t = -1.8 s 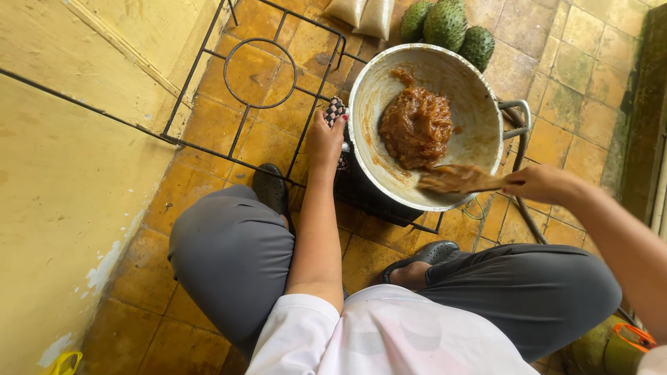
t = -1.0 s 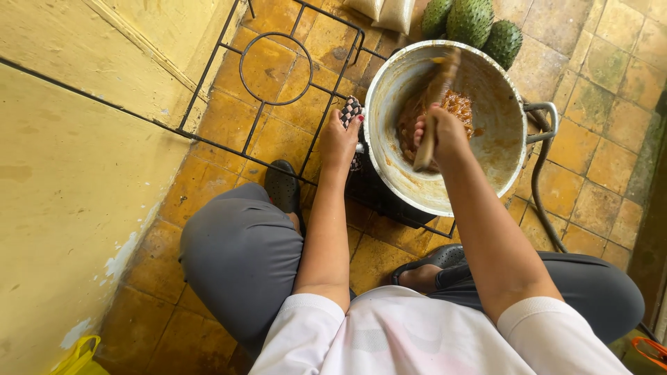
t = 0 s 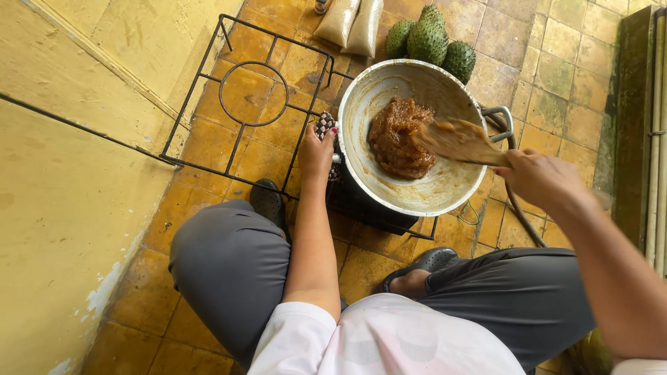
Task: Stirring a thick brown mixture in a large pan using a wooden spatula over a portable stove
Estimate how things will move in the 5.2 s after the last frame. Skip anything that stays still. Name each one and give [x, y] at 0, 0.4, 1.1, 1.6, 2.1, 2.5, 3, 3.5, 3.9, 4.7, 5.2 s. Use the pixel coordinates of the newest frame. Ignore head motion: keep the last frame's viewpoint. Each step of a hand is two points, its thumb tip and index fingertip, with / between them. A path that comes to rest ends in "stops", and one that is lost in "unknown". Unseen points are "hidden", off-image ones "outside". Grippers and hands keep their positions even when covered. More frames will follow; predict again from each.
wooden spatula: [485, 152] [484, 151] [450, 109] [507, 146] [445, 128] [506, 136] [444, 180] [418, 148] [465, 172] [511, 169] [466, 127]
thick brown paste: [401, 139] [404, 137] [400, 136] [399, 138] [391, 137] [396, 142] [389, 136] [405, 105] [404, 119] [406, 128] [396, 127]
right hand: [499, 166]/[506, 170] [490, 161]/[492, 164] [453, 118]/[456, 113] [513, 155]/[520, 157] [455, 132]/[449, 122] [509, 145]/[520, 141] [446, 191]/[452, 189] [421, 140]/[407, 147] [471, 167]/[447, 176] [511, 174]/[527, 188] [466, 134]/[470, 125]

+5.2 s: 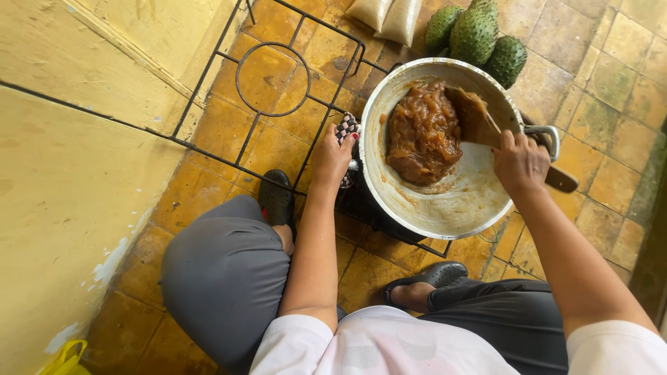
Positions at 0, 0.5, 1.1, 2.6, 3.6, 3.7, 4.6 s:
wooden spatula: [502, 141] [499, 189] [575, 149] [486, 193] [503, 207] [481, 201] [502, 196]
thick brown paste: [423, 133] [414, 152] [422, 150] [430, 140] [435, 138] stops
right hand: [501, 148]/[507, 138] [508, 199]/[510, 189] [590, 158]/[587, 170] [492, 188]/[466, 204] [509, 216]/[511, 214] [482, 211]/[485, 213] [511, 196]/[482, 197]

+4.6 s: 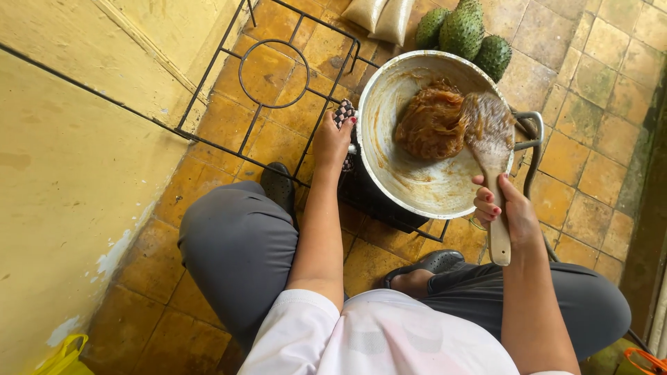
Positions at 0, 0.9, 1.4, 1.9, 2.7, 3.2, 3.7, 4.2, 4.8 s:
wooden spatula: [494, 175] [464, 198] [410, 126] [454, 179] [515, 200] [520, 177] [514, 149] [467, 110] [512, 155]
thick brown paste: [431, 122] [429, 125] [434, 116] [417, 132] [427, 132] [427, 132] [427, 132] [420, 134] [419, 141]
right hand: [503, 175]/[475, 177] [476, 205]/[477, 202] [408, 123]/[402, 136] [457, 174]/[433, 182] [513, 206]/[531, 216] [522, 184]/[526, 192] [513, 157]/[526, 152] [469, 124]/[465, 112] [531, 168]/[521, 153]

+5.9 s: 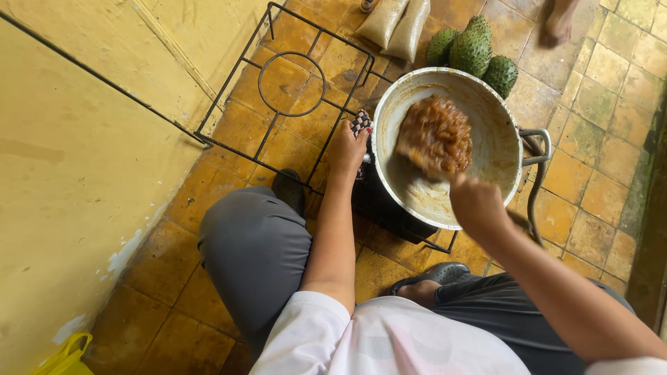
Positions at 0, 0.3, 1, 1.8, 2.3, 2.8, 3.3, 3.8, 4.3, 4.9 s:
wooden spatula: [453, 178] [442, 161] [456, 175] [457, 170] [464, 174] [461, 174] [458, 172] [455, 169] [453, 167] [453, 163]
thick brown paste: [436, 135] [441, 128] [438, 129] [441, 124] [443, 124] [442, 127] [440, 125] stops
right hand: [464, 196]/[469, 194] [441, 173]/[451, 167] [463, 191]/[468, 186] [457, 177]/[467, 167] [462, 179]/[470, 168] [457, 183]/[465, 170] [457, 179]/[462, 168] [450, 176]/[460, 169] [450, 173]/[460, 167] [449, 168]/[460, 165]

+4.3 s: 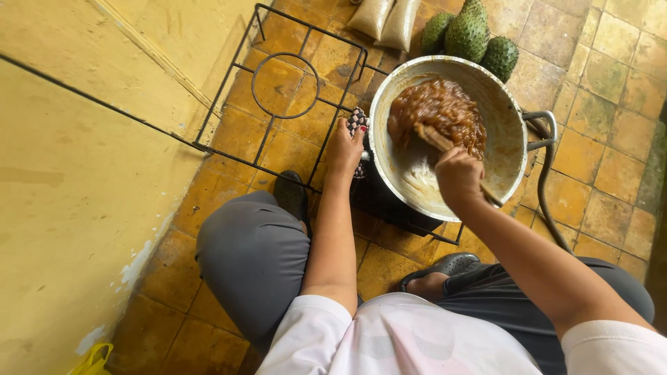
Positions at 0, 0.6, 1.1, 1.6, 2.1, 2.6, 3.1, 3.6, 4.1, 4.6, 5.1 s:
wooden spatula: [454, 157] [455, 152] [457, 154] [469, 154] [474, 159] [475, 155] [473, 152] [463, 152] [453, 151] [444, 149] [460, 151]
right hand: [452, 163]/[462, 156] [452, 157]/[462, 154] [456, 162]/[463, 153] [469, 162]/[477, 152] [476, 167]/[480, 153] [475, 164]/[481, 150] [474, 163]/[478, 151] [464, 161]/[468, 150] [453, 159]/[457, 147] [443, 157]/[452, 151] [459, 159]/[465, 145]

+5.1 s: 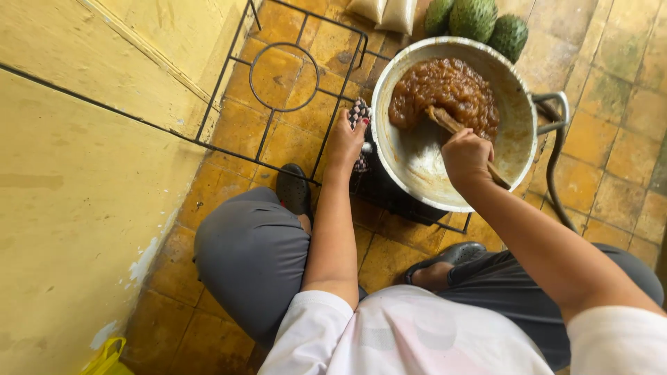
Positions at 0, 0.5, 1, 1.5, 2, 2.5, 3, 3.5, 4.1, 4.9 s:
wooden spatula: [465, 140] [477, 147] [485, 155] [485, 155] [473, 168] [465, 171] [455, 174] [448, 170] [460, 156] [495, 191]
thick brown paste: [443, 97] [444, 101] [443, 108] [445, 110] [443, 110] [444, 111] [443, 113] [443, 113] [442, 105] [445, 114]
right hand: [464, 148]/[470, 133] [476, 155]/[482, 142] [484, 162]/[489, 148] [481, 161]/[488, 146] [473, 177]/[478, 173] [467, 176]/[472, 180] [455, 183]/[460, 181] [449, 181]/[453, 185] [454, 158]/[468, 160] [497, 201]/[509, 201]

